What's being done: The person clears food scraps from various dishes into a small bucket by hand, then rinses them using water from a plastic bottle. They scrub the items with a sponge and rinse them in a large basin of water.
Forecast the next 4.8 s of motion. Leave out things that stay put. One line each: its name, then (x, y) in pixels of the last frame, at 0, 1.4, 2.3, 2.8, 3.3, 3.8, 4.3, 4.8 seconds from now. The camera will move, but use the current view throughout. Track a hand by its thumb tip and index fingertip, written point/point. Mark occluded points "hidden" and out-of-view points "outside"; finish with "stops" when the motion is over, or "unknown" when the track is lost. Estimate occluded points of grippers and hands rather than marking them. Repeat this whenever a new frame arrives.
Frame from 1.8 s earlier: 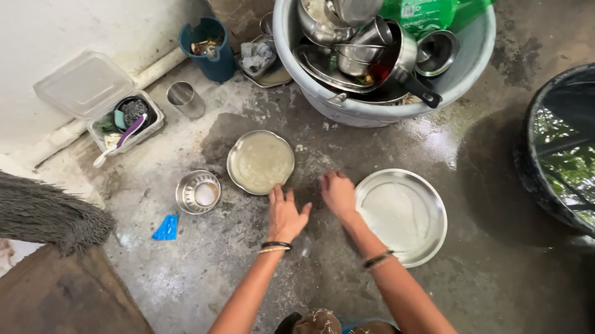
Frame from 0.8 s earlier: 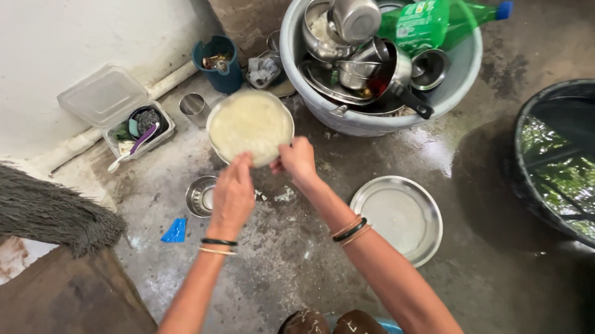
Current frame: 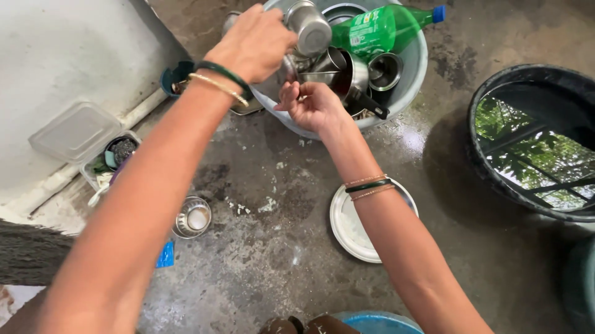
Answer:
scalloped steel dish: (276, 76) (285, 180) stops
ribbed steel bowl: (192, 217) (275, 184) hidden hidden (283, 180) stops
grey plastic basin: (342, 56) (342, 56) (368, 86) (363, 90) stops
steel canister: (309, 28) (309, 28) (309, 28) (343, 59) (345, 83) (303, 74) (274, 98) (226, 129)
plain steel bowl: (318, 74) (318, 74) (318, 74) (353, 122) (353, 120) (369, 103) (363, 93) (271, 128)
left hand: (281, 47)/(288, 48) (285, 203)/(274, 189) (320, 157)/(320, 158) (349, 77)/(339, 46) (347, 64)/(323, 60) (276, 52)/(310, 67) (249, 73)/(282, 88) (213, 107)/(226, 114)
right hand: (295, 89)/(277, 109) (295, 164)/(297, 164) (379, 170)/(374, 163) (336, 128)/(363, 79) (353, 121)/(355, 114) (401, 100)/(395, 104) (369, 84)/(376, 80) (285, 111)/(285, 118)

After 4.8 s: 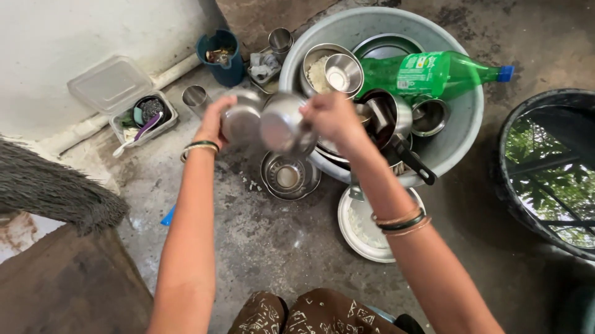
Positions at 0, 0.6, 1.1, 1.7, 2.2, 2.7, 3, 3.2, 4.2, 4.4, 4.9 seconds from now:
steel canister: (242, 119) (243, 142) (233, 145) stops
plain steel bowl: (285, 124) (284, 170) stops
steel bowl with rice: (330, 72) (330, 72) (328, 71) (317, 61) (282, 90) (242, 197) (239, 203) (236, 198) (234, 193) stops
small steel cup: (342, 73) (342, 73) (341, 72) (332, 79) (358, 64) (356, 103) (357, 105) (353, 107) (334, 112) stops
small steel bowl with brown scraps: (343, 117) (343, 117) (343, 117) (343, 117) (343, 117) (343, 117) (343, 117) (334, 117) (201, 194) (202, 188) (212, 188)
left hand: (232, 95)/(243, 103) (259, 159)/(240, 160) (292, 96)/(297, 80) (314, 104)/(321, 96) (283, 130)/(283, 121) (266, 216)/(256, 214) (270, 223)/(262, 216) (258, 219)/(258, 214) (198, 176)/(212, 179) (191, 171)/(205, 175) (205, 173)/(220, 176)
right hand: (301, 109)/(300, 116) (282, 158)/(279, 154) (344, 105)/(340, 85) (338, 92)/(344, 88) (367, 71)/(368, 62) (349, 141)/(349, 131) (346, 132)/(349, 125) (344, 106)/(347, 100) (202, 213)/(203, 196) (202, 207)/(218, 187) (213, 206)/(206, 185)

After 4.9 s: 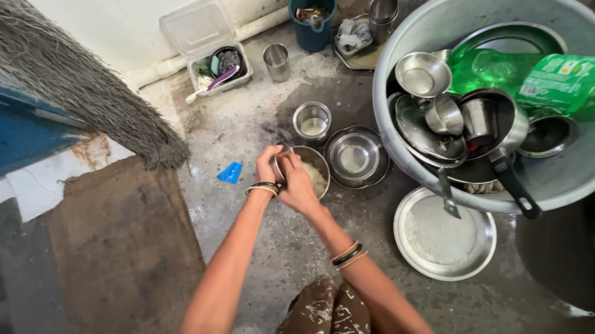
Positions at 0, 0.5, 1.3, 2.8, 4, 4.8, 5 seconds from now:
small steel bowl with brown scraps: (283, 164) (285, 162) (352, 150) (363, 157) stops
shallow steel bowl: (423, 74) (423, 74) (423, 74) (467, 29) (313, 78) (327, 91) (327, 91)
round steel lid: (426, 130) (426, 130) (426, 130) (482, 91) (357, 93) (377, 106) (377, 106)
medium steel plate: (418, 148) (418, 148) (418, 148) (418, 148) (418, 148) (473, 85) (509, 79)
left hand: (277, 147)/(290, 153) (295, 161)/(291, 152) (346, 132)/(347, 125) (427, 42)/(453, 36) (338, 95)/(321, 97) (452, 49)/(452, 27) (484, 41)/(484, 14)
right hand: (280, 183)/(277, 160) (289, 191)/(281, 176) (376, 167)/(372, 156) (517, 80)/(521, 92) (332, 129)/(331, 110) (439, 148)/(432, 134) (439, 135)/(478, 88)

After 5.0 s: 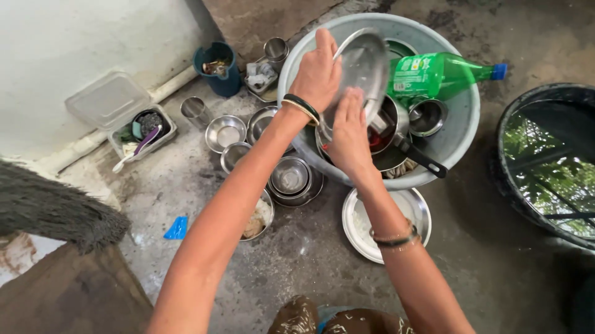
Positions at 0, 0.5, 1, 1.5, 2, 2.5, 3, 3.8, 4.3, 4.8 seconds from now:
medium steel plate: (357, 82) (213, 91) (236, 122) (227, 113) stops
steel tumbler: (377, 122) (377, 122) (357, 118) (328, 104) (227, 96) (234, 110) (219, 98) stops
green Sprite bottle: (428, 75) (428, 75) (428, 75) (428, 75) (428, 75) (418, 64) (403, 26) (268, 97) (233, 81) (286, 59)
blue bottle cap: (499, 71) (499, 71) (499, 71) (499, 71) (499, 71) (517, 44) (476, 57) (370, 91) hidden hidden
left hand: (337, 56)/(328, 37) (181, 103)/(162, 113) (217, 140)/(200, 149) (309, 113)/(300, 66) (249, 101)/(220, 92) (252, 113)/(228, 100) (404, 82)/(351, 7) (248, 113)/(272, 61) (258, 81)/(294, 69) (291, 48)/(305, 34)
right hand: (338, 136)/(349, 92) (336, 147)/(331, 141) (351, 133)/(376, 109) (332, 85)/(340, 98) (408, 99)/(408, 102) (496, 36)/(512, 32) outside/(528, 5) (378, 97)/(380, 94) (357, 99)/(335, 124) (338, 127)/(323, 109)

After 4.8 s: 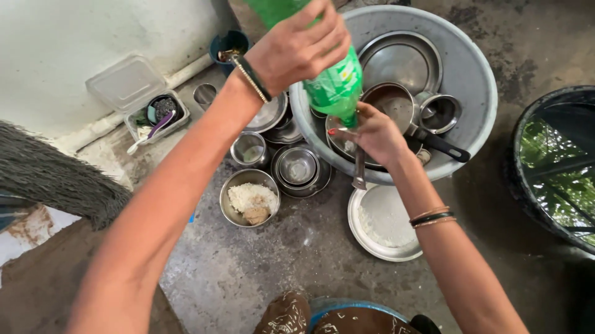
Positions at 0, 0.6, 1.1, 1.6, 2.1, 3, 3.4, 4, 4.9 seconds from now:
green Sprite bottle: (316, 51) (326, 46) (324, 40) (319, 35) (317, 33) (313, 28) (318, 25) (341, 29) (315, 10)
blue bottle cap: hidden hidden hidden hidden (362, 140) (342, 129) hidden hidden hidden
red tea strainer: (367, 120) (367, 120) (367, 120) (367, 120) (367, 120) (366, 113) (370, 116) (373, 119) (386, 113)
left hand: (320, 42)/(336, 28) (348, 105)/(340, 53) (346, 68)/(319, 35) (343, 56)/(316, 24) (338, 36)/(324, 21) (342, 36)/(325, 27) (343, 33)/(325, 22) (363, 35)/(336, 19) (347, 29)/(325, 10)
right hand: (358, 125)/(345, 106) (347, 141)/(341, 123) (332, 136)/(331, 116) (334, 129)/(338, 100) (363, 115)/(362, 107) (386, 124)/(388, 125) (400, 140)/(403, 137) (400, 142)/(403, 137) (398, 136)/(400, 131)

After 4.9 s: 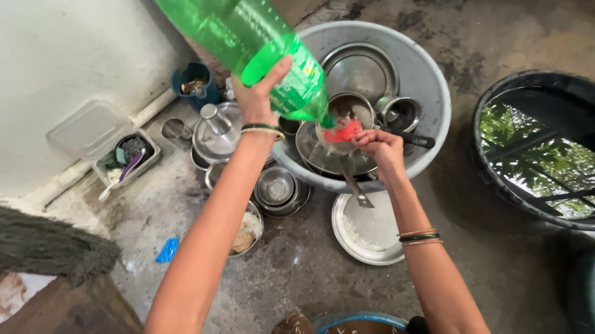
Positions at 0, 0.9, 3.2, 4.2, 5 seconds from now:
green Sprite bottle: (253, 51) (232, 36) (156, 190) stops
red tea strainer: (343, 131) (342, 129) (263, 151) (263, 151) hidden
black-handled steel saucepan: (346, 121) (346, 121) (373, 80) (213, 143) (249, 142)
long steel skimmer spatula: (353, 183) (353, 183) hidden (168, 152) (200, 179)
left hand: (286, 63)/(264, 47) (287, 71)/(250, 47) (323, 155)/(325, 157) (176, 178)/(171, 161) (207, 180)/(197, 168)
right hand: (363, 148)/(363, 143) (362, 147)/(359, 138) (418, 109)/(416, 107) (243, 179)/(250, 160) (277, 181)/(268, 175)

